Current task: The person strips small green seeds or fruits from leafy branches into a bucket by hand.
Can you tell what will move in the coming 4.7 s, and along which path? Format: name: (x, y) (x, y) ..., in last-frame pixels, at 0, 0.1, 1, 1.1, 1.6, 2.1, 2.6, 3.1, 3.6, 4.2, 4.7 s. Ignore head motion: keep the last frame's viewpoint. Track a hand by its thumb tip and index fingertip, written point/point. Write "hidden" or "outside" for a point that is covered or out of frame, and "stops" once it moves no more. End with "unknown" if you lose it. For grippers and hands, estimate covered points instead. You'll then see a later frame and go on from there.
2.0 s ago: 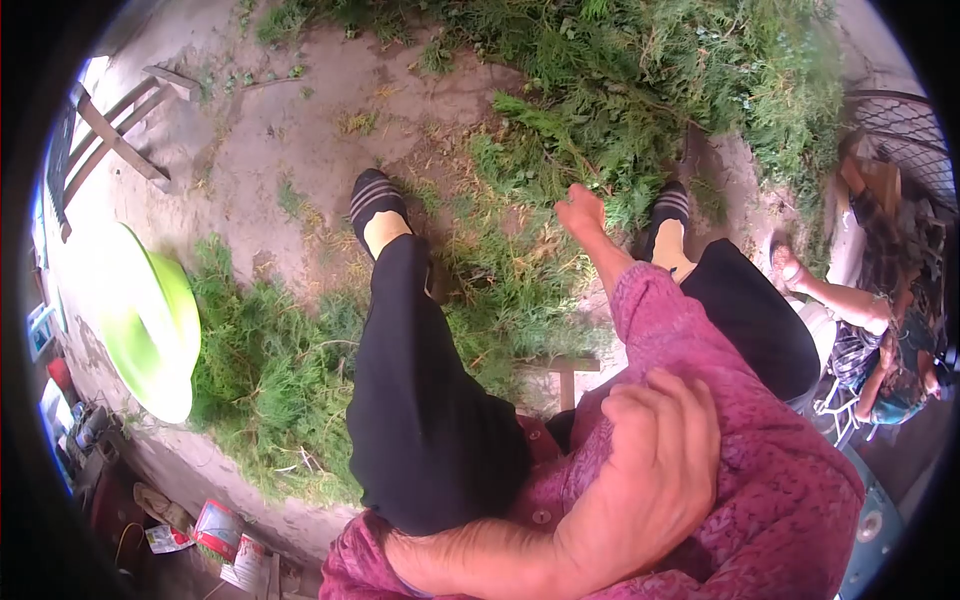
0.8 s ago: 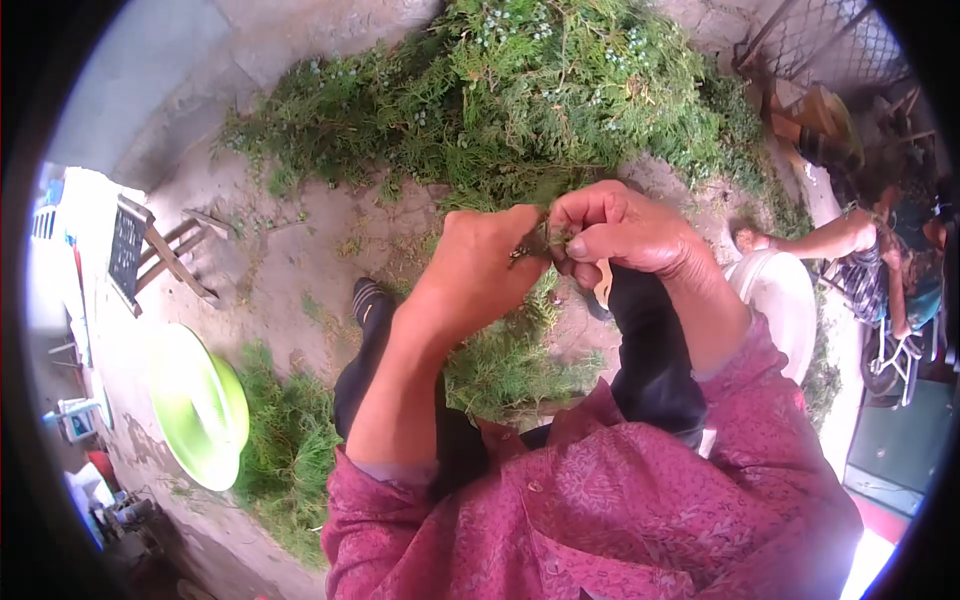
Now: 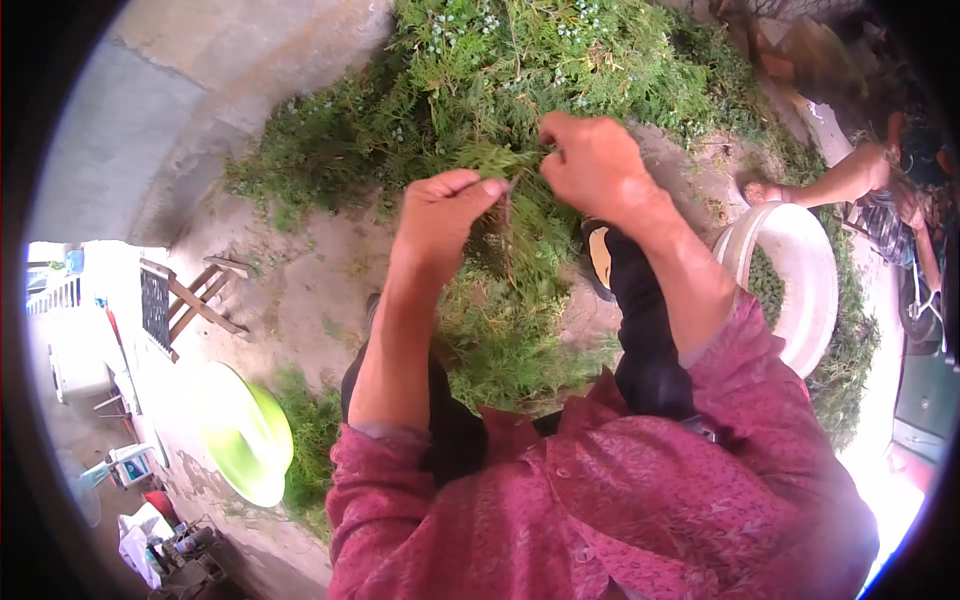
thin-stemmed cypress sprig: (507, 202) (499, 195) (400, 185) (378, 191) (359, 190) (341, 197) (331, 195) (279, 275) (303, 197) (348, 209) hidden
left hand: (496, 180)/(501, 186) (451, 166)/(458, 169) (377, 173)/(377, 175) (357, 176)/(355, 181) (330, 189)/(341, 181) (302, 210)/(314, 202) (294, 213)/(304, 206) (221, 246)/(233, 243) (262, 213)/(281, 189) (319, 204)/(329, 208) (481, 413)/(483, 402)
right hand: (561, 151)/(558, 133) (559, 128)/(552, 129) (427, 205)/(445, 206) (435, 216)/(451, 214) (439, 198)/(452, 198) (382, 232)/(393, 202) (397, 240)/(391, 242) (398, 227)/(404, 250) (403, 213)/(405, 229) (392, 294)/(411, 306) (784, 301)/(788, 280)

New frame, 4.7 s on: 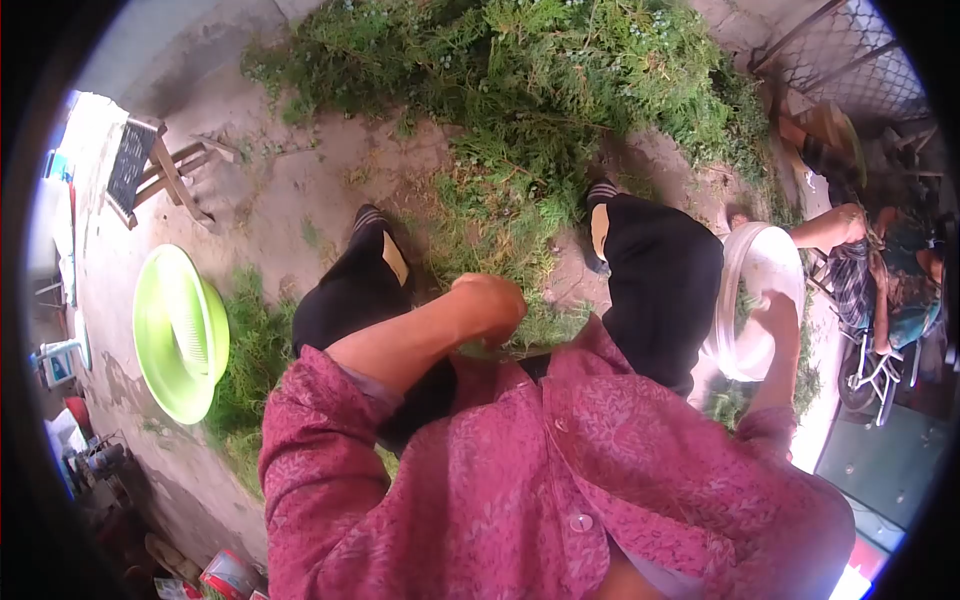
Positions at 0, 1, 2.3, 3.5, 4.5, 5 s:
left hand: (496, 326)/(497, 317) (479, 236)/(475, 225) (479, 239)/(485, 224) (492, 202)/(490, 174) (483, 210)/(483, 178) (469, 205)/(469, 175)
right hand: (765, 302)/(770, 287) (532, 188)/(530, 185) (508, 190)/(509, 192) (488, 203)/(487, 206) (489, 220)/(492, 219) (468, 256)/(470, 257)

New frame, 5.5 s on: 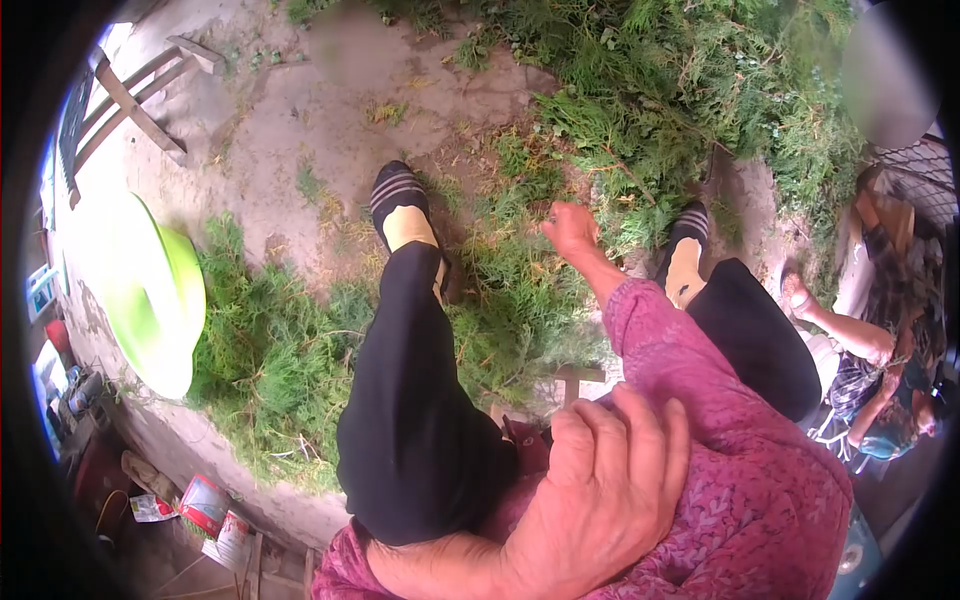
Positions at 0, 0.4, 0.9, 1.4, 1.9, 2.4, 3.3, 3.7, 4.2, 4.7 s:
handful of small green cones: hidden (570, 230) (594, 262) (631, 317) (690, 415) (727, 443) (740, 397) (728, 401) (733, 406) hidden
right hand: (547, 227)/(554, 219) (561, 216)/(560, 215) (544, 185)/(551, 188) (541, 203)/(541, 202) (696, 408)/(687, 390) (742, 431)/(746, 415) (816, 374)/(754, 368) (808, 372)/(738, 368) (817, 384)/(760, 374) (818, 425)/(821, 416)

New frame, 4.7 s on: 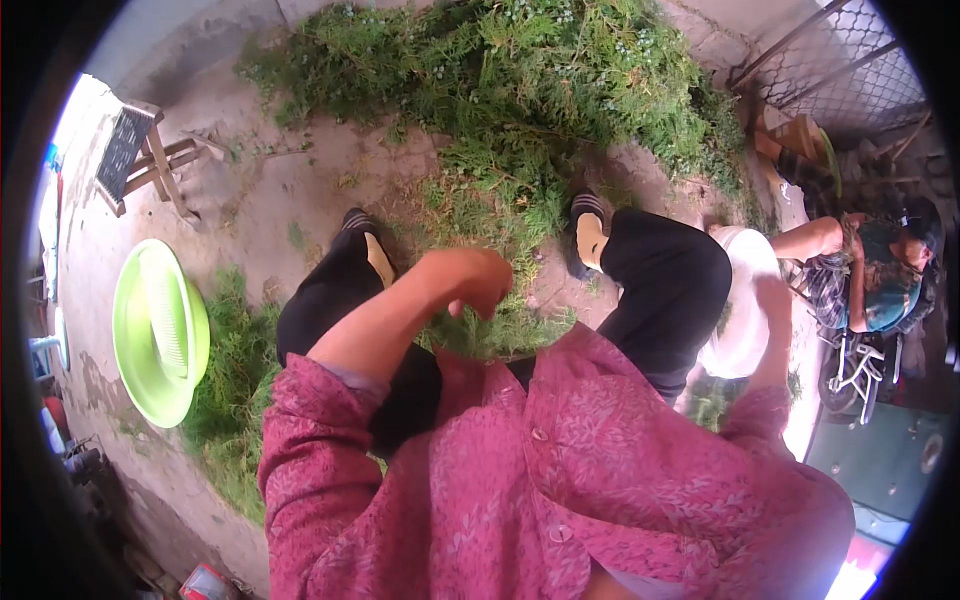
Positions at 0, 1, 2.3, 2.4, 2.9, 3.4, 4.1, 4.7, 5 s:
bushy cypress branch with green cones: hidden hidden (353, 105) (353, 107) (371, 109) (380, 109) (393, 114) (402, 115) (377, 91)
left hand: (481, 294)/(486, 287) (407, 153)/(395, 144) (361, 110)/(350, 115) (356, 113)/(348, 114) (372, 118)/(364, 117) (379, 119)/(365, 117) (391, 121)/(380, 120) (392, 135)/(387, 117) (371, 99)/(367, 96)
right hand: (765, 282)/(765, 275) (518, 176)/(524, 182) (486, 181)/(487, 175) (484, 178)/(483, 170) (474, 166)/(474, 160) (461, 170)/(462, 170) (457, 168)/(458, 169) (442, 173)/(455, 175) (450, 149)/(452, 152)

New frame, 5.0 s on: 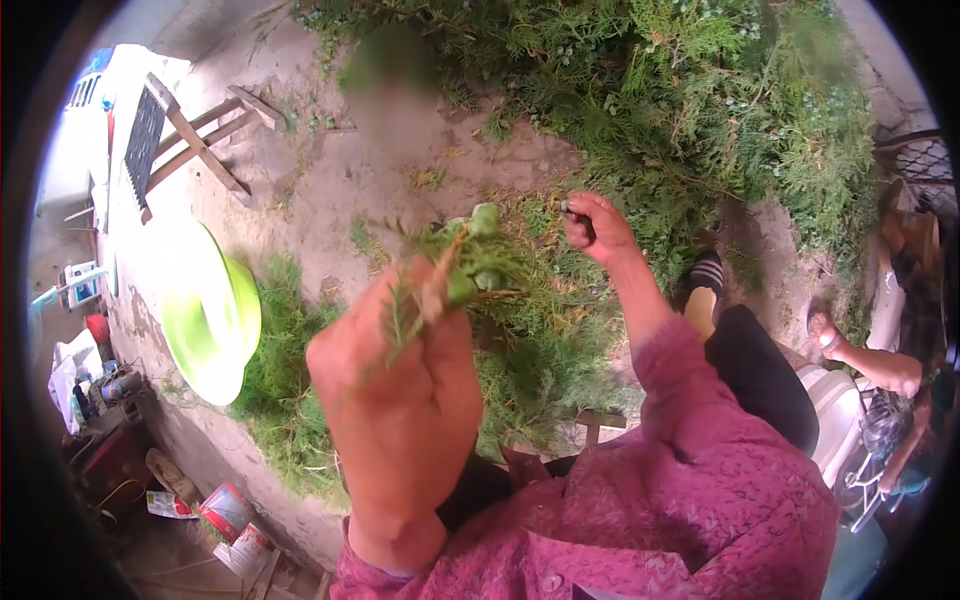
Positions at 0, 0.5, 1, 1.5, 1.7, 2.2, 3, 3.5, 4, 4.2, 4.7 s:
bushy cypress branch with green cones: (458, 270) (554, 290) (528, 313) (501, 355) (515, 369) (520, 364) (515, 373) (511, 373) (507, 373) stops
handful of small green cones: (581, 225) (589, 226) (599, 227) (609, 228) hidden hidden hidden hidden (562, 235) hidden hidden
left hand: (444, 298)/(434, 286) (571, 342)/(561, 314) (515, 323)/(503, 309) (502, 364)/(474, 358) (563, 424)/(561, 417) (578, 424)/(575, 420) (577, 426)/(578, 410) (576, 431)/(577, 407) (571, 427)/(572, 403) stops
right hand: (572, 204)/(575, 208) (609, 321)/(578, 306) (620, 369)/(588, 358) (604, 199)/(600, 210) (591, 214)/(593, 215) (574, 217)/(578, 215) (565, 213)/(566, 207) (553, 206)/(556, 206) (551, 223)/(552, 220) (551, 218)/(553, 217) (535, 210)/(542, 202)

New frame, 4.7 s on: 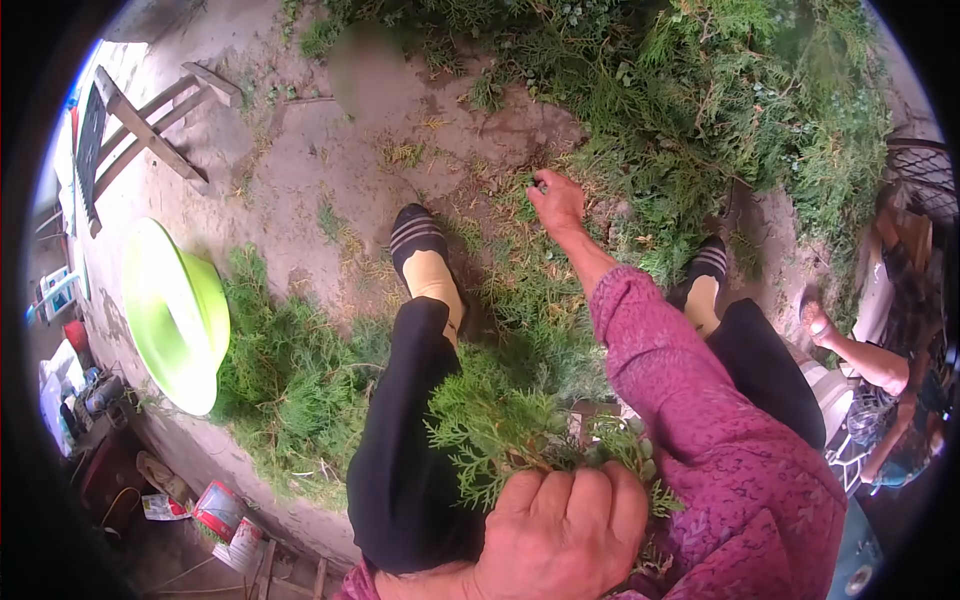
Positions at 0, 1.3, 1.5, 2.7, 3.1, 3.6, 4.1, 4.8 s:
bushy cypress branch with green cones: (533, 441) (501, 459) (509, 457) (710, 525) (699, 535) (721, 534) (786, 441) (775, 420)
handful of small green cones: hidden (569, 271) (591, 298) (736, 514) (744, 459) hidden hidden hidden
left hand: (612, 503)/(614, 479) (581, 501)/(573, 478) (586, 501)/(582, 476) (725, 531)/(705, 515) (723, 563)/(702, 522) (765, 562)/(766, 525) (811, 443)/(798, 425) (787, 433)/(772, 394)
right hand: (531, 189)/(538, 179) (557, 264)/(555, 268) (550, 244)/(560, 249) (761, 511)/(739, 497) (769, 444)/(753, 434) (650, 318)/(649, 323) (622, 310)/(633, 311) (634, 301)/(637, 301)

